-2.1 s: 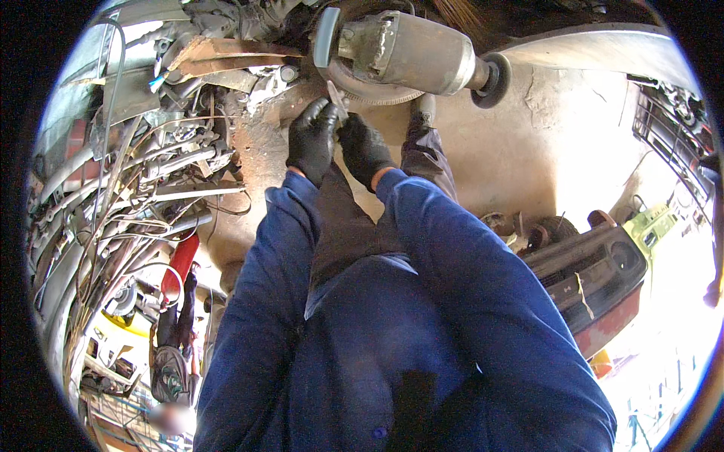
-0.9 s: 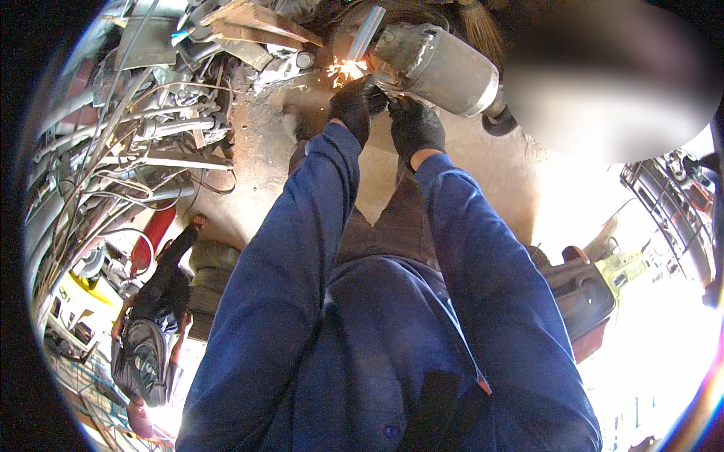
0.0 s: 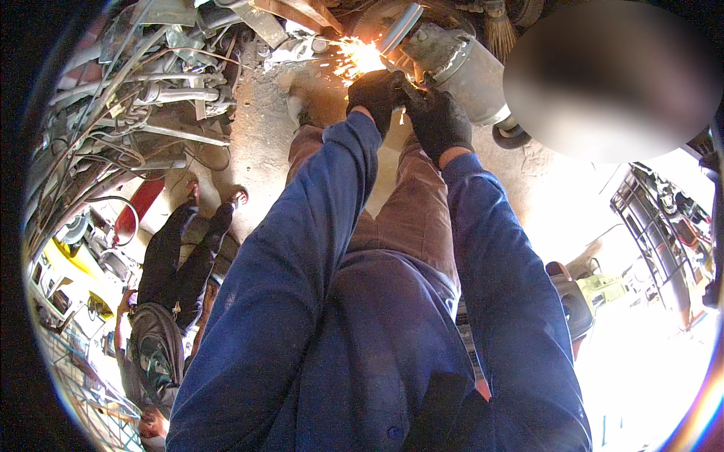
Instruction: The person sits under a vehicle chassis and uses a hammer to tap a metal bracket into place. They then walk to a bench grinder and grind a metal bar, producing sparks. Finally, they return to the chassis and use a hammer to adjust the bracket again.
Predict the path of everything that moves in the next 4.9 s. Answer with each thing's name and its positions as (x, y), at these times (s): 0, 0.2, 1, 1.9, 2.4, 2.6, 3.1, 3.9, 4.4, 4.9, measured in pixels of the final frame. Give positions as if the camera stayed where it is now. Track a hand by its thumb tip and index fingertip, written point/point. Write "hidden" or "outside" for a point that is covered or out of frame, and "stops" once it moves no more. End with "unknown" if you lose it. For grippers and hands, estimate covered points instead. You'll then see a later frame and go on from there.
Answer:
steel cold chisel: (405, 82) (406, 88) (403, 82) (434, 200) (442, 247) (400, 247) (311, 212) (335, 235) (334, 232) (348, 193)
left hand: (398, 94)/(398, 86) (395, 93)/(397, 85) (403, 74)/(404, 80) (457, 209)/(447, 194) (469, 290)/(450, 273) (432, 278)/(418, 259) (317, 218)/(311, 209) (340, 249)/(338, 242) (342, 243)/(336, 238) (357, 200)/(350, 190)
right hand: (407, 97)/(412, 87) (411, 97)/(420, 92) (413, 114)/(402, 102) (443, 208)/(422, 200) (446, 263)/(424, 256) (429, 267)/(403, 255) (421, 134)/(434, 107) (417, 115)/(435, 86) (402, 127)/(396, 109) (488, 196)/(480, 178)

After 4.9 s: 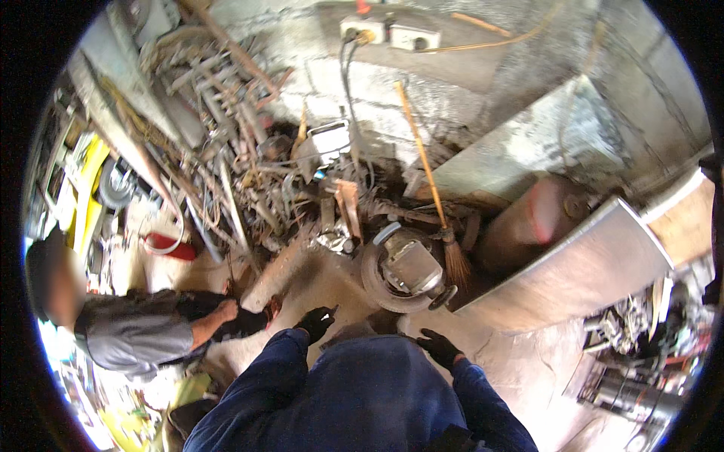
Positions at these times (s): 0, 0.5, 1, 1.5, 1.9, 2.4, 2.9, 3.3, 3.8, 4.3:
steel cold chisel: (329, 314) hidden hidden hidden (543, 325) (598, 369) (592, 392) (600, 424) (617, 440) (629, 434)
left hand: (333, 319)/(331, 316) (339, 307)/(338, 302) (388, 304)/(380, 301) (487, 320)/(480, 315) (540, 328)/(539, 321) (596, 370)/(596, 364) (589, 395)/(588, 393) (600, 421)/(598, 420) (616, 441)/(617, 437) (629, 435)/(629, 432)
right hand: (420, 343)/(417, 334) (424, 401)/(426, 398) (451, 407)/(446, 408) (499, 416)/(498, 412) (569, 432)/(560, 431) outside outside outside outside unknown

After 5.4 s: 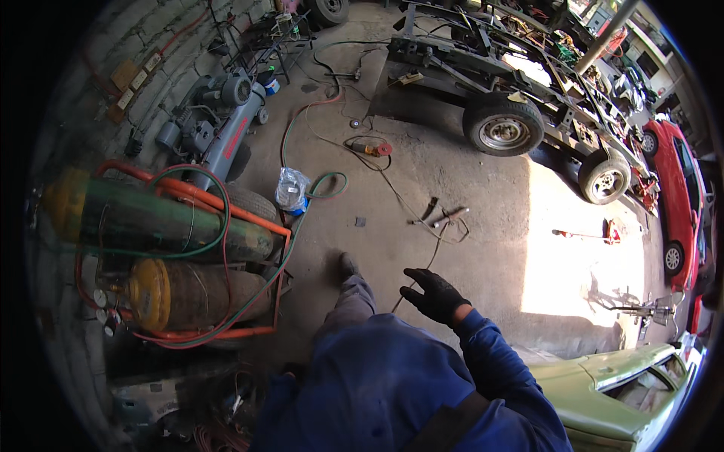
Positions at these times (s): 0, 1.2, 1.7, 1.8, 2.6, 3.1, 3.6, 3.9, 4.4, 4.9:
steel cold chisel: hidden hidden (289, 59) (294, 49) outside outside outside outside outside outside
left hand: (309, 376)/(304, 371) (279, 164)/(277, 167) (285, 62)/(285, 65) (289, 51)/(289, 54) outside outside outside outside outside/(351, 2) outside
right hand: (405, 293)/(409, 272) (378, 54)/(384, 56) (365, 19)/(371, 21) (367, 17)/(373, 20) (385, 0)/(390, 5) outside/(386, 5) (353, 3)/(356, 11) (346, 5)/(349, 13) (338, 10)/(341, 14) outside/(367, 2)

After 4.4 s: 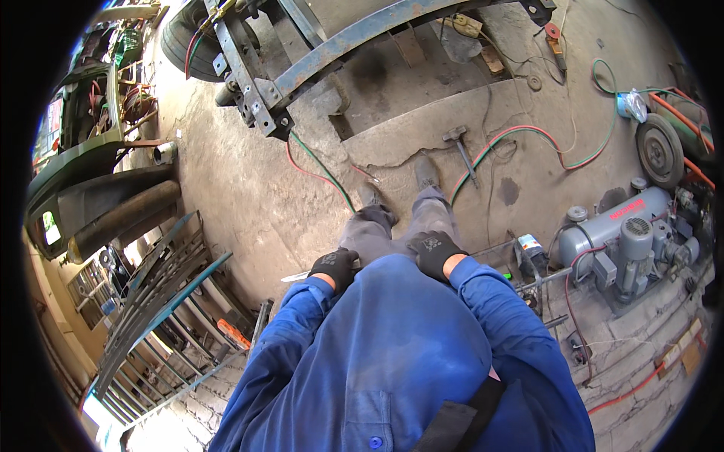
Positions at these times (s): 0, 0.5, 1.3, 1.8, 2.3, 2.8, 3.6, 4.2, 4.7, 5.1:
steel cold chisel: (299, 276) (347, 208) (489, 24) (522, 9) outside outside outside (359, 3) (289, 51) (279, 49)
left hand: (356, 269)/(355, 262) (332, 224)/(330, 199) (361, 105)/(353, 67) (357, 23)/(343, 11) (359, 28)/(348, 16) (363, 29)/(352, 19) (366, 32)/(356, 20) (368, 21)/(339, 3) (319, 111)/(320, 90) (245, 142)/(247, 141)
right hand: (418, 255)/(411, 244) (362, 215)/(361, 205) (478, 30)/(477, 27) (517, 8)/(523, 10) (530, 6)/(531, 4) outside (498, 2)/outside (374, 4)/outside (298, 51)/(298, 47) (284, 52)/(289, 56)

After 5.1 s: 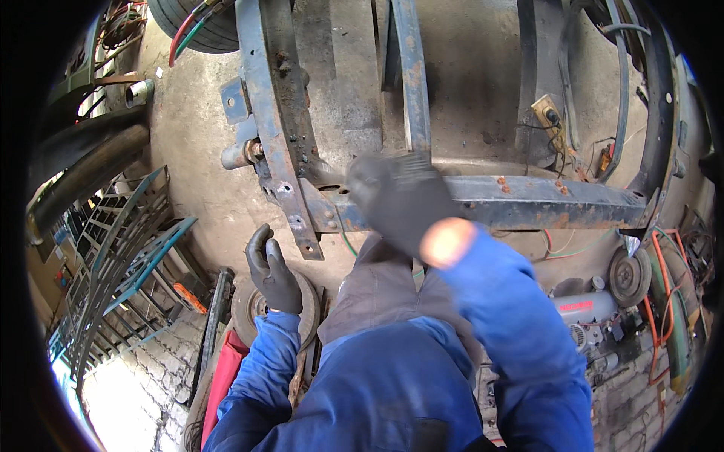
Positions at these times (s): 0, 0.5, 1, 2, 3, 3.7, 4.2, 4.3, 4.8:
steel cold chisel: (366, 161) (340, 123) (328, 173) (346, 241) (437, 304) (456, 269) (474, 267) (473, 280) (325, 311)
short sledgehammer with metal handle: (474, 227) (474, 227) (474, 227) (474, 227) (474, 227) (466, 210) (473, 214) (478, 223) (504, 312)
left hand: (269, 245)/(268, 231) (299, 260)/(296, 250) (305, 262)/(301, 253) (373, 278)/(348, 240) (439, 309)/(446, 298) (460, 274)/(463, 267) (473, 272)/(477, 264) (476, 282)/(481, 271) (309, 320)/(312, 292)
right hand: (371, 168)/(373, 165) (363, 175)/(362, 163) (368, 197)/(362, 176) (362, 313)/(351, 267) (458, 273)/(459, 268) (456, 234)/(468, 227) (470, 231)/(474, 232) (474, 241)/(479, 243) (499, 328)/(502, 332)

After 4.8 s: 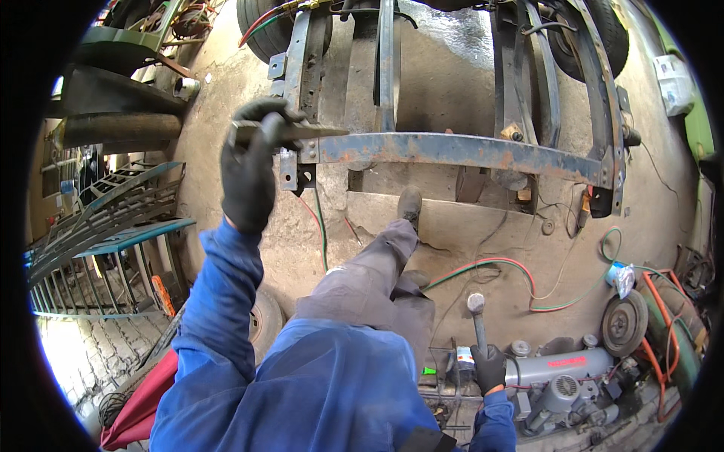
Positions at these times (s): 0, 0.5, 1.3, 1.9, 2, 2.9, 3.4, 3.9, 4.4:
steel cold chisel: (288, 132) (266, 98) (285, 103) (285, 106) (289, 109) (290, 106) (288, 106) (292, 115) (317, 114)
short sledgehammer with metal handle: (478, 324) (494, 271) (533, 207) (543, 205) (543, 205) (533, 202) (529, 199) (479, 126) (328, 78)
left hand: (276, 124)/(287, 112) (254, 88)/(261, 82) (290, 94)/(284, 94) (291, 99)/(278, 85) (292, 103)/(282, 86) (292, 102)/(286, 90) (292, 101)/(287, 91) (300, 110)/(290, 107) (320, 110)/(306, 102)
right hand: (474, 347)/(478, 356) (483, 321)/(486, 321) (531, 249)/(530, 240) (543, 245)/(544, 239) (542, 246)/(544, 241) (538, 243)/(539, 237) (539, 238)/(539, 236) (495, 170)/(496, 173) (336, 97)/(361, 104)

